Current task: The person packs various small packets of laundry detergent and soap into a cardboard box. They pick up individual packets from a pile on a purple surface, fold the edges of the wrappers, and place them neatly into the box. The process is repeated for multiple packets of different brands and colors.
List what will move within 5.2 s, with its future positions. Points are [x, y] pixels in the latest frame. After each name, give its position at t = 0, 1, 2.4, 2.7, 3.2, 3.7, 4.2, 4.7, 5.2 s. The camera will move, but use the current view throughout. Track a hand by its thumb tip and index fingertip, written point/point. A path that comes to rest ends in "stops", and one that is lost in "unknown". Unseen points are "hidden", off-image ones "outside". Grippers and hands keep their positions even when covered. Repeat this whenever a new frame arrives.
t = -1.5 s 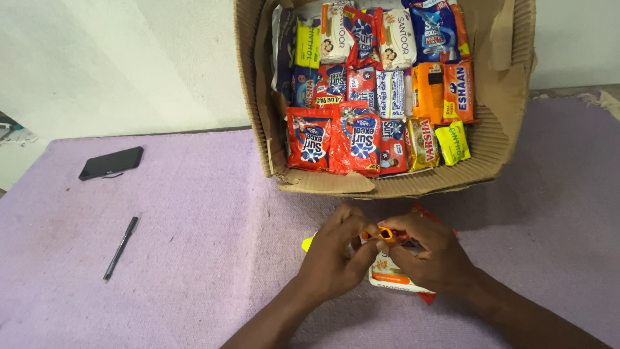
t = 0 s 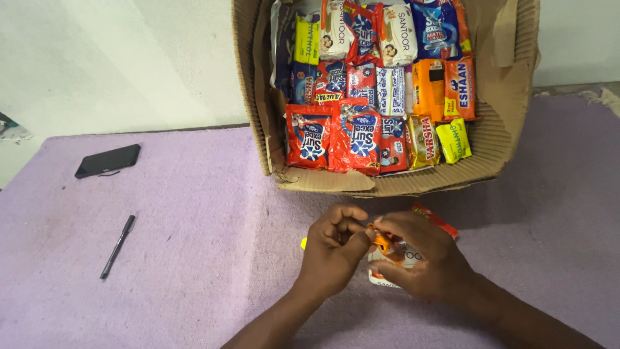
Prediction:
left hand: [370, 232]/[365, 220] [375, 240]/[380, 229] [380, 243]/[378, 234] [378, 240]/[376, 235] [375, 233]/[374, 233] [386, 242]/[382, 227] [383, 246]/[374, 238] [379, 241]/[376, 223] [384, 251]/[380, 223]
right hand: [376, 267]/[381, 224] [392, 249]/[385, 241] [382, 249]/[389, 216] [383, 253]/[385, 218] [380, 259]/[379, 236] [382, 257]/[374, 228] [377, 260]/[375, 228] [378, 259]/[378, 237] [381, 255]/[381, 219]

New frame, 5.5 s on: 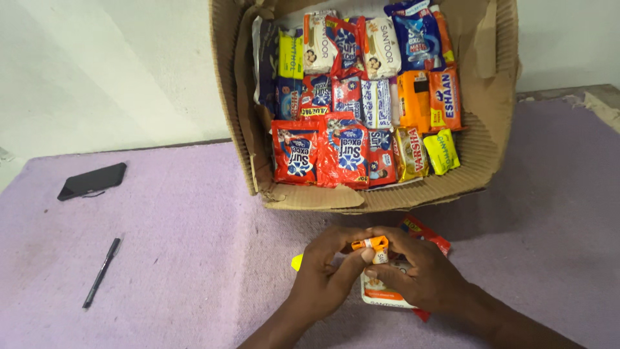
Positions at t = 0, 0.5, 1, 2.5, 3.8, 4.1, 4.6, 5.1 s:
small orange Santoor soap packet: [373, 249] [375, 250] [397, 226] [399, 151] [406, 149] [379, 126] [313, 89] [304, 102]
left hand: [367, 255]/[369, 237] [370, 254]/[366, 245] [385, 251]/[382, 208] [393, 175]/[390, 127] [394, 161]/[393, 130] [365, 136]/[365, 100] [304, 88]/[298, 67] [297, 105]/[287, 80]
right hand: [371, 277]/[371, 234] [376, 275]/[373, 230] [401, 245]/[401, 207] [403, 157]/[399, 127] [410, 154]/[410, 119] [386, 135]/[391, 93] [315, 98]/[315, 64] [297, 102]/[290, 83]

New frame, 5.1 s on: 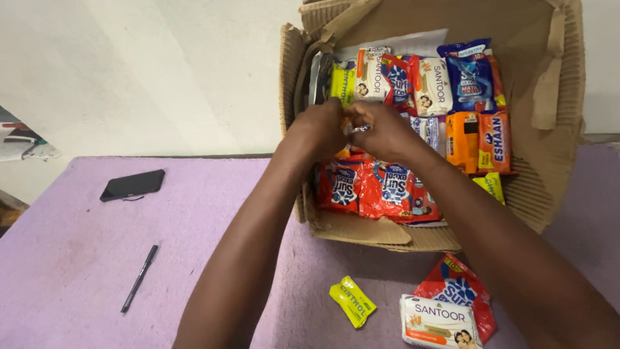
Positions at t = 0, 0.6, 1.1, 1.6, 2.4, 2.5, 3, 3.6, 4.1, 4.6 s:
white Santoor soap bar: [440, 323] [440, 323] [440, 323] [440, 323] [440, 323] [440, 323] [440, 323] [455, 336] [453, 337] [437, 320]
red Surf Excel detergent sachet: [456, 294] [456, 294] [456, 294] [456, 294] [456, 294] [456, 294] [456, 294] [465, 308] [460, 306] [451, 313]
left hand: [345, 139]/[336, 114] [344, 132]/[348, 123] [341, 136]/[346, 121] [365, 156]/[358, 132] [404, 199]/[405, 174] [416, 209]/[418, 188] [463, 300]/[473, 266] outside/[485, 326] outside/[480, 329] outside/[460, 297]
right hand: [344, 136]/[338, 116] [346, 138]/[346, 125] [353, 128]/[346, 111] [366, 130]/[365, 116] [409, 167]/[407, 161] [417, 179]/[415, 174] [455, 250]/[450, 239] [463, 292]/[455, 269] [454, 288]/[444, 267] [453, 284]/[437, 262]

